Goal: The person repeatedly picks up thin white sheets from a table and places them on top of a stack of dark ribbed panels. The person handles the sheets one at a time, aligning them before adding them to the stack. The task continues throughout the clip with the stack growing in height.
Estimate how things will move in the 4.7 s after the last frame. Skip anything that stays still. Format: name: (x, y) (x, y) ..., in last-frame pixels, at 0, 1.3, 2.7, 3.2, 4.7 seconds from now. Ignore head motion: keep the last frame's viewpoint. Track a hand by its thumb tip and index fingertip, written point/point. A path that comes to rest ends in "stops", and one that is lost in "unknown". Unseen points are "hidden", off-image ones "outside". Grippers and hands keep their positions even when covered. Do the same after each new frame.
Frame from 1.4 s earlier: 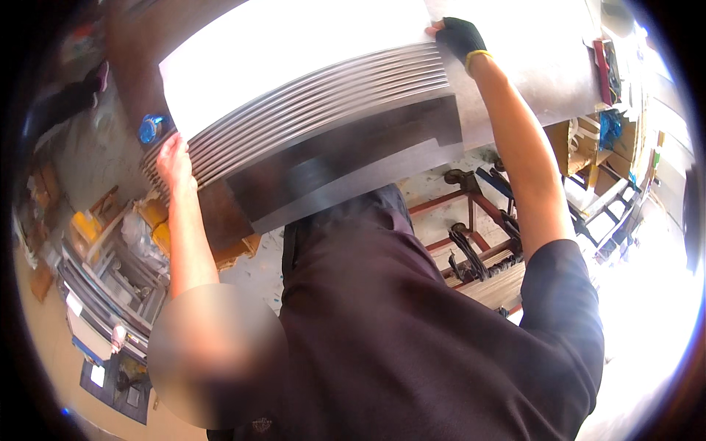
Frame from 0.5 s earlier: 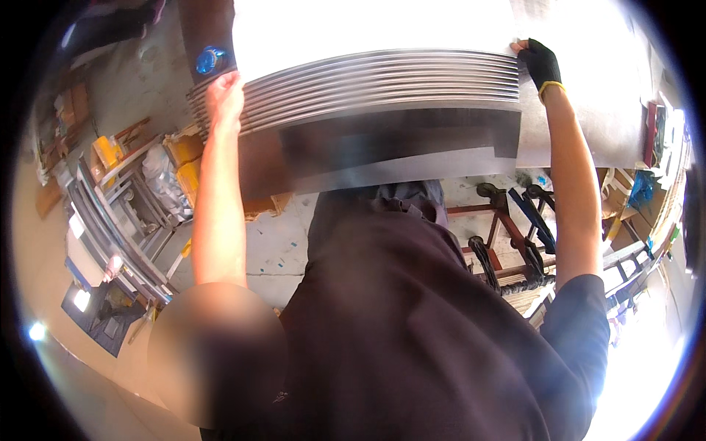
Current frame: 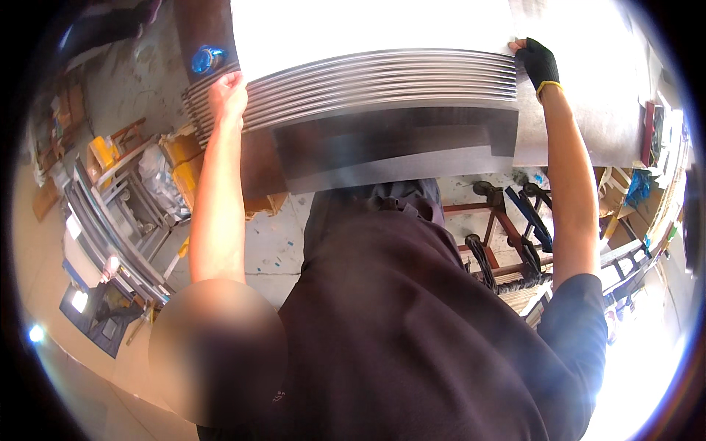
thin white sheet with dark reverse side: (370, 20) (370, 17) (369, 1) stops
left hand: (244, 74)/(242, 74) (247, 77)/(233, 77) (250, 116)/(226, 96) (266, 127)/(238, 102) (293, 173)/(282, 159)
right hand: (510, 44)/(514, 44) (511, 44)/(517, 49) (361, 174)/(353, 156) (348, 185)/(335, 164) (342, 185)/(344, 171)

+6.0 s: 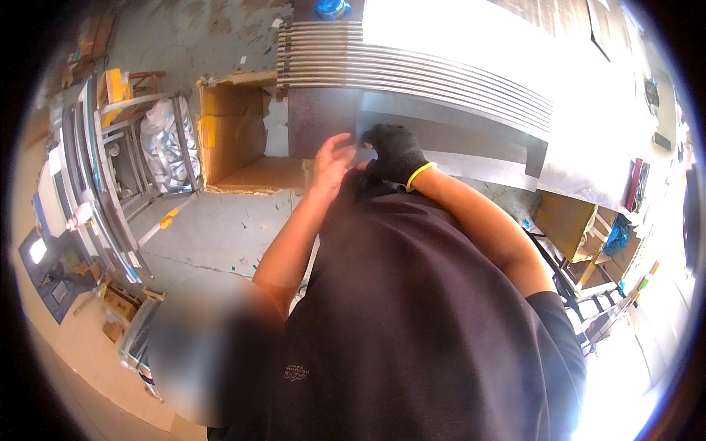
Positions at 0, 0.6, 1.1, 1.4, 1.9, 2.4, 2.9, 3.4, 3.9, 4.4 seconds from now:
thin white sheet with dark reverse side: (452, 138) (457, 137) (462, 141) (479, 139) (627, 195) (518, 155) (462, 119) (481, 129) (481, 42) (468, 41)
left hand: (353, 150)/(349, 136) (352, 152)/(344, 136) (366, 152)/(371, 130) (376, 154)/(384, 130) (414, 144)/(408, 107) (457, 136)/(455, 129) (397, 109)/(393, 106) (393, 116)/(388, 126) (358, 41)/(353, 33) (344, 33)/(336, 28)
right hand: (365, 166)/(372, 145) (376, 148)/(383, 143) (411, 132)/(416, 131) (487, 125)/(491, 129) (663, 212)/(663, 217) (548, 176)/(574, 143) (547, 156)/(549, 158) (559, 176)/(565, 163) (583, 108)/(577, 105) (552, 90)/(553, 96)

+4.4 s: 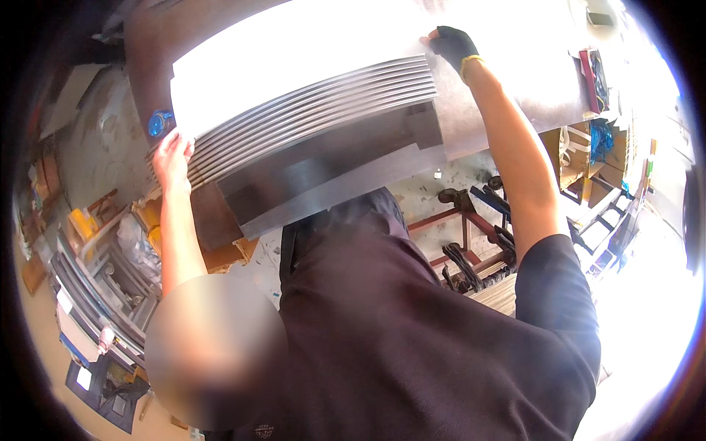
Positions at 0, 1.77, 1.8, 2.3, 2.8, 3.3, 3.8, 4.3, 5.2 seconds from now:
left hand: (185, 135)/(181, 130) (184, 143)/(182, 141) (184, 143)/(182, 141) (190, 141)/(188, 140) (198, 136)/(196, 138) (199, 136)/(197, 138) (201, 140)/(186, 145) (186, 165)/(182, 166) (239, 212)/(233, 210)
right hand: (420, 39)/(428, 44) (416, 49)/(425, 51) (416, 49)/(424, 51) (418, 50)/(427, 48) (421, 48)/(429, 51) (421, 48)/(429, 51) (423, 51)/(434, 51) (410, 70)/(413, 64) (272, 228)/(261, 216)

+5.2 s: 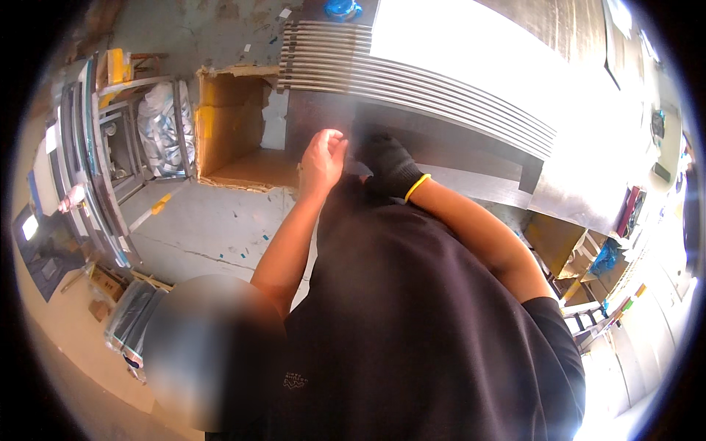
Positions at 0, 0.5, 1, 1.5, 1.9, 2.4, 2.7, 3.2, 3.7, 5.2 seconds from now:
thin white sheet with dark reverse side: (443, 152) (446, 154) (443, 154) (451, 144) (622, 215) (481, 168) (501, 163) (471, 143) (501, 58) (478, 63)
left hand: (344, 142)/(338, 136) (340, 144)/(336, 137) (349, 161)/(347, 149) (350, 163)/(363, 143) (355, 160)/(362, 138) (458, 173)/(459, 162) (426, 150)/(426, 146) (400, 135)/(399, 126) (370, 30)/(366, 17) (343, 45)/(337, 46)
right hand: (366, 176)/(362, 159) (368, 168)/(375, 160) (372, 161)/(378, 157) (467, 152)/(471, 154) (664, 286)/(655, 262) (516, 191)/(528, 172) (589, 190)/(587, 182) (551, 185)/(553, 183) (589, 126)/(583, 125) (544, 119)/(548, 123)

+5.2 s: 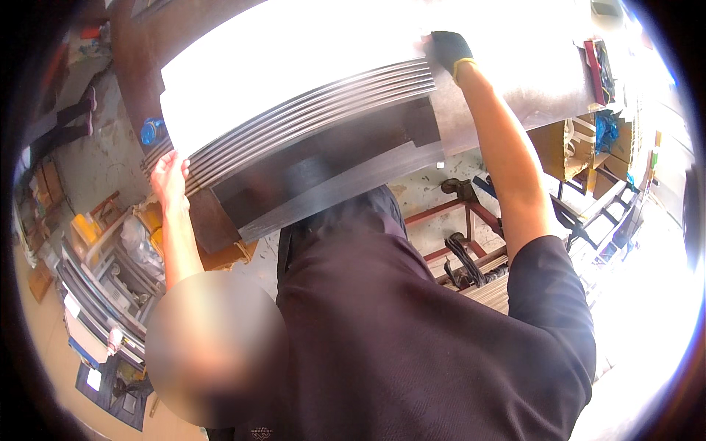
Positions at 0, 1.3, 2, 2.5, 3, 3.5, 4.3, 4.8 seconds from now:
thin white sheet with dark reverse side: (292, 57) (282, 68) (283, 69) (282, 67) (265, 55) stops
left hand: (180, 150)/(179, 152) (195, 143)/(194, 145) (195, 142)/(194, 146) (198, 144)/(186, 151) (186, 146)/(185, 147) (195, 148)/(185, 145) (212, 212)/(211, 205) (228, 217)/(225, 209)
right hand: (413, 45)/(424, 45) (420, 44)/(428, 47) (420, 44)/(428, 48) (421, 45)/(433, 48) (423, 45)/(437, 49) (419, 85)/(423, 82) (277, 234)/(262, 216) (278, 228)/(274, 221)

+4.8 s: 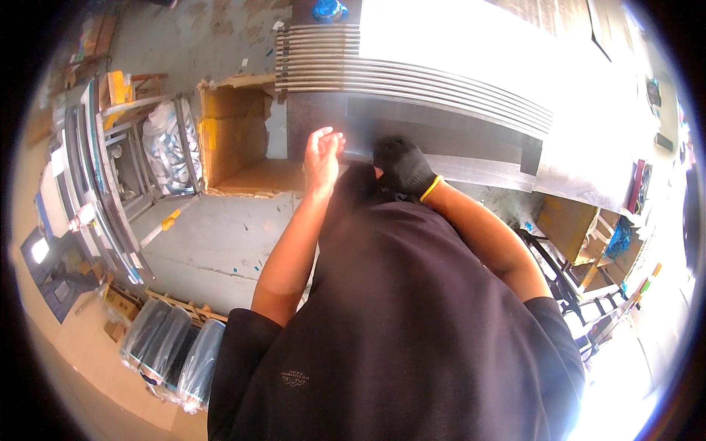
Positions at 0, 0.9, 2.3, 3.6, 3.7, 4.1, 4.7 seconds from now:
thin white sheet with dark reverse side: (447, 141) (451, 145) (452, 146) (480, 113) (545, 110) (653, 179) (467, 134)
left hand: (334, 137)/(332, 129) (345, 156)/(341, 146) (353, 169)/(346, 146) (341, 165)/(343, 151) (341, 165)/(342, 150) (340, 158)/(336, 145) (452, 143)/(447, 125)
right hand: (383, 174)/(384, 165) (376, 161)/(380, 146) (374, 175)/(374, 152) (531, 123)/(534, 116) (605, 144)/(607, 139) unknown

